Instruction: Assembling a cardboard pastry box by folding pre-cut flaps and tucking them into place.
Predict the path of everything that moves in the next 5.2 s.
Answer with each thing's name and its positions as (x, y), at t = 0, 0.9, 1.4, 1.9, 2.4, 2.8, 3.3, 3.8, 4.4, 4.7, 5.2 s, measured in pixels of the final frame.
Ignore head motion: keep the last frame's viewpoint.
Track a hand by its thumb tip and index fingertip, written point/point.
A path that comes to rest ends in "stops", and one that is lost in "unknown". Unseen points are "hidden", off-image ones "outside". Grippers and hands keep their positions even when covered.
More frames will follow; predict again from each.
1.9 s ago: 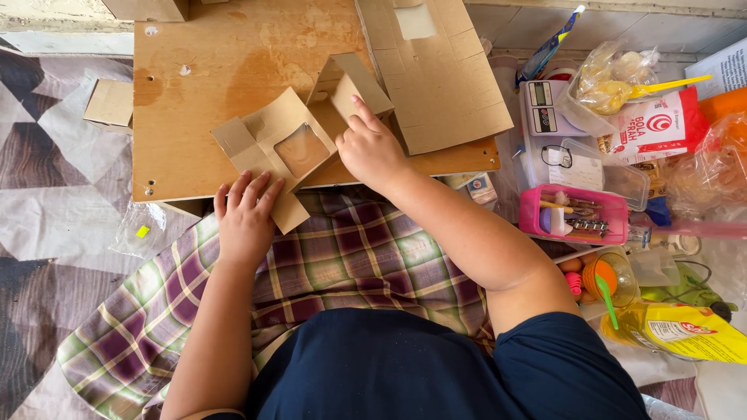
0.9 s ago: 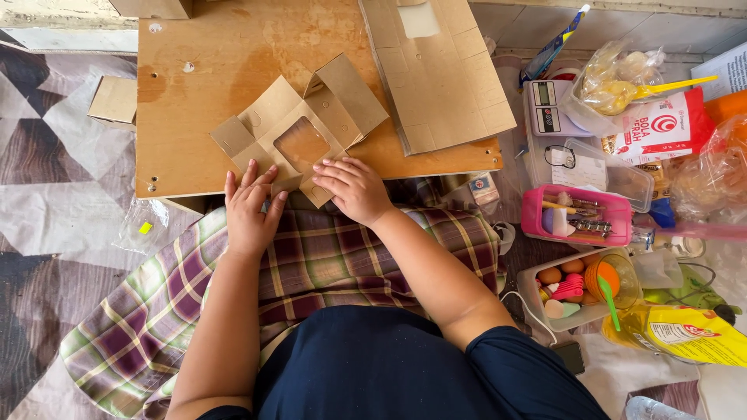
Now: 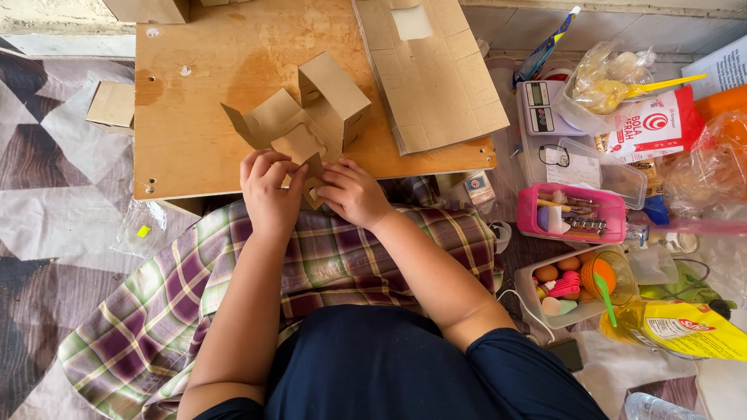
brown cardboard pastry box with window: (303, 131) (334, 139) (335, 140) (333, 141) (330, 141) (345, 140) (347, 145) (335, 141) (303, 135) (305, 131) (295, 132)
left hand: (308, 165)/(296, 171) (315, 177)/(313, 180) (322, 186)/(324, 180) (318, 194)/(315, 191) (330, 209)/(321, 199) (328, 213)/(315, 205) (333, 209)/(317, 204) (321, 198)/(313, 198) (320, 209)/(279, 168) (288, 191)/(289, 190) (311, 201)/(300, 196)
right hand: (321, 194)/(319, 191) (324, 188)/(322, 190) (324, 185)/(322, 190) (325, 195)/(327, 200) (343, 171)/(332, 173) (320, 201)/(327, 202) (318, 196)/(326, 201) (325, 203)/(328, 200) (327, 184)/(338, 191) (346, 154)/(344, 162) (316, 197)/(305, 193)

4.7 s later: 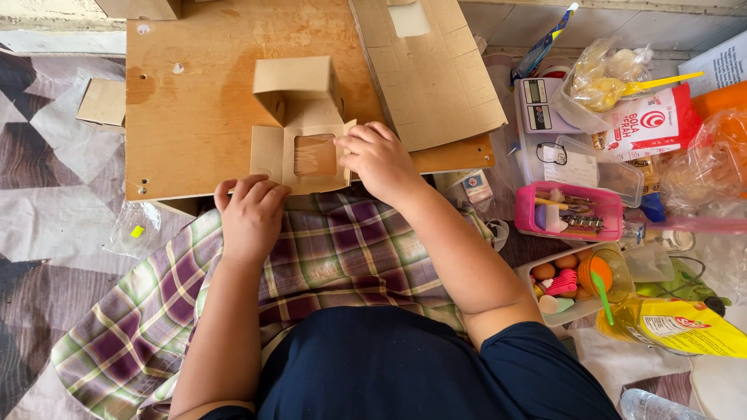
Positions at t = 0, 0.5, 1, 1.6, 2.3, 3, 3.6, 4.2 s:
brown cardboard pastry box with window: (303, 128) (293, 129) (302, 136) (302, 142) (299, 143) (299, 142) (301, 145) (298, 153)
left hand: (286, 190)/(288, 188) (310, 199)/(298, 194) (285, 201)/(284, 198) (312, 201)/(316, 197) (325, 204)/(329, 199) (329, 207)/(334, 202) (337, 201)/(335, 200) (331, 201)/(325, 202)
right hand: (345, 151)/(343, 159) (314, 195)/(303, 191) (322, 189)/(327, 185) (336, 180)/(337, 169) (343, 196)/(338, 188) (341, 189)/(330, 180) (340, 197)/(342, 198) (340, 192)/(344, 198)

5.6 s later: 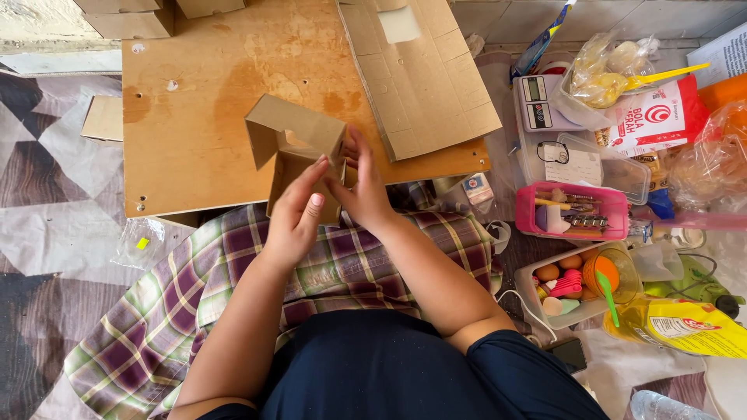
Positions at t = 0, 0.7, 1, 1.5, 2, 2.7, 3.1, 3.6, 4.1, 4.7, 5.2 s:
brown cardboard pastry box with window: (299, 154) (316, 158) (318, 161) (324, 150) (309, 129) (322, 131) (325, 145) (321, 144) (326, 147) (323, 143) (333, 144)
left hand: (318, 192)/(327, 162) (287, 154)/(280, 139) (290, 157)/(285, 139) (310, 187)/(299, 130) (306, 157)/(288, 121) (320, 176)/(298, 126) (314, 180)/(305, 131) (307, 185)/(304, 140) (293, 184)/(308, 122) (288, 181)/(300, 131) (297, 182)/(316, 126)
right hand: (320, 178)/(352, 126) (345, 147)/(346, 129) (344, 136)/(337, 126) (345, 133)/(348, 105) (317, 171)/(309, 148) (317, 171)/(306, 150) (320, 171)/(327, 176) (317, 167)/(320, 169) (310, 158)/(323, 167) (323, 159)/(335, 163) (327, 152)/(340, 159)

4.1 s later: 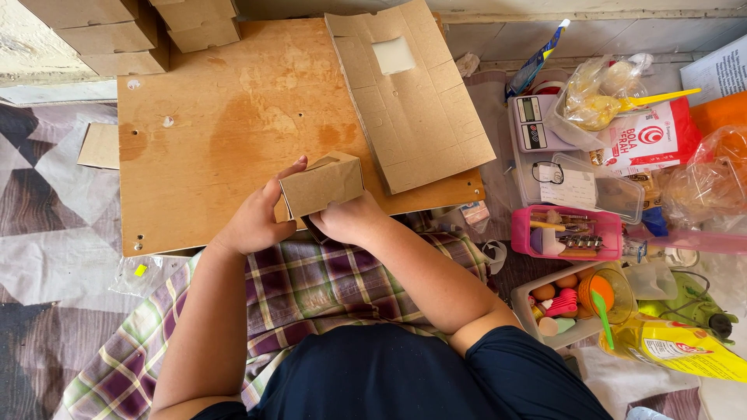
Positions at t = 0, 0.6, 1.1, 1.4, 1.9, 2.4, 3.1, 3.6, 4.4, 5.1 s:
brown cardboard pastry box with window: (321, 189) (319, 184) (328, 187) (327, 187) (335, 196) (331, 194) (330, 184) (331, 188) (333, 202) (330, 202)
left hand: (289, 228)/(302, 167) (284, 223)/(296, 172) (293, 227)/(310, 172) (291, 226)/(308, 168) (290, 225)/(316, 174) (298, 228)/(277, 178) (295, 209)/(290, 172) (287, 194)/(283, 165) (289, 212)/(282, 174) (286, 230)/(303, 198)
right hand: (305, 201)/(318, 208) (318, 200)/(331, 203) (322, 196)/(336, 200) (324, 206)/(347, 218) (362, 215)/(379, 190) (358, 215)/(364, 181) (365, 180)/(372, 136) (375, 183)/(363, 147) (368, 192)/(365, 192) (363, 199)/(361, 198)

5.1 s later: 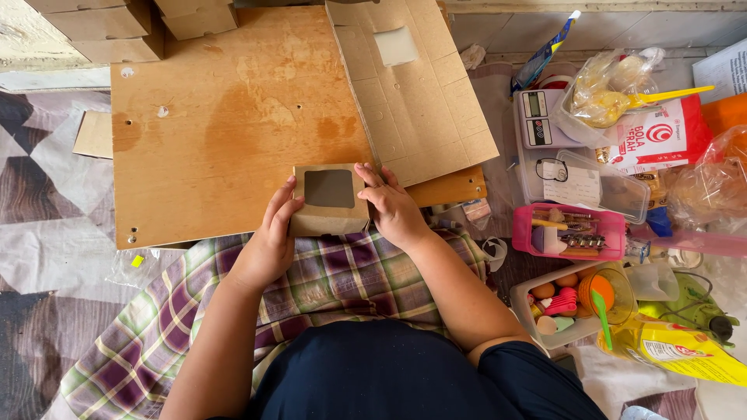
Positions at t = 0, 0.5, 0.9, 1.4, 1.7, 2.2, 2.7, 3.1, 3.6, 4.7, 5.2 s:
brown cardboard pastry box with window: (330, 199) (329, 201) (329, 202) (330, 201) (331, 196) (330, 192) (326, 194) (325, 194) (326, 195) (316, 178) (319, 180)
left hand: (285, 227)/(302, 196) (293, 229)/(303, 202) (292, 234)/(304, 207) (300, 236)/(304, 203) (301, 229)/(306, 199) (308, 221)/(288, 191) (296, 221)/(289, 191) (281, 225)/(285, 195) (316, 234)/(294, 208) (306, 191)/(285, 156) (311, 198)/(291, 165)
right hand: (364, 196)/(362, 195) (364, 195)/(361, 196) (363, 195)/(361, 198) (358, 234)/(361, 195) (354, 226)/(364, 182) (360, 212)/(385, 175) (364, 204)/(374, 173) (369, 205)/(371, 175) (357, 211)/(379, 182) (333, 190)/(337, 153) (337, 194)/(341, 157)

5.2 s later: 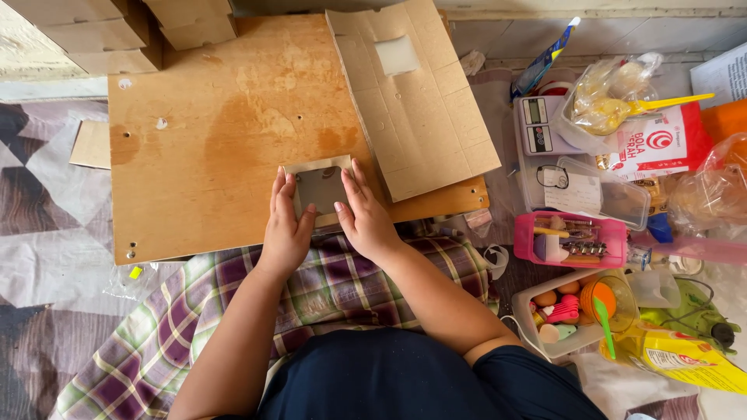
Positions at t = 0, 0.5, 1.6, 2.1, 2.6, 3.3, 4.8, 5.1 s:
brown cardboard pastry box with window: (320, 190) (328, 169) (325, 173) (329, 174) (319, 160) (297, 103) outside (289, 1)
left hand: (312, 209)/(291, 176) (297, 152)/(292, 136) (320, 171)/(300, 137) (321, 173)/(303, 137) (340, 182)/(337, 170) (308, 144)/(313, 117) (310, 78)/(293, 35) (309, 82)/(290, 40)
right hand: (338, 204)/(341, 167) (350, 149)/(353, 128) (341, 168)/(348, 135) (344, 169)/(348, 134) (339, 163)/(348, 130) (338, 164)/(319, 125) (330, 66)/(305, 17) (334, 68)/(313, 21)

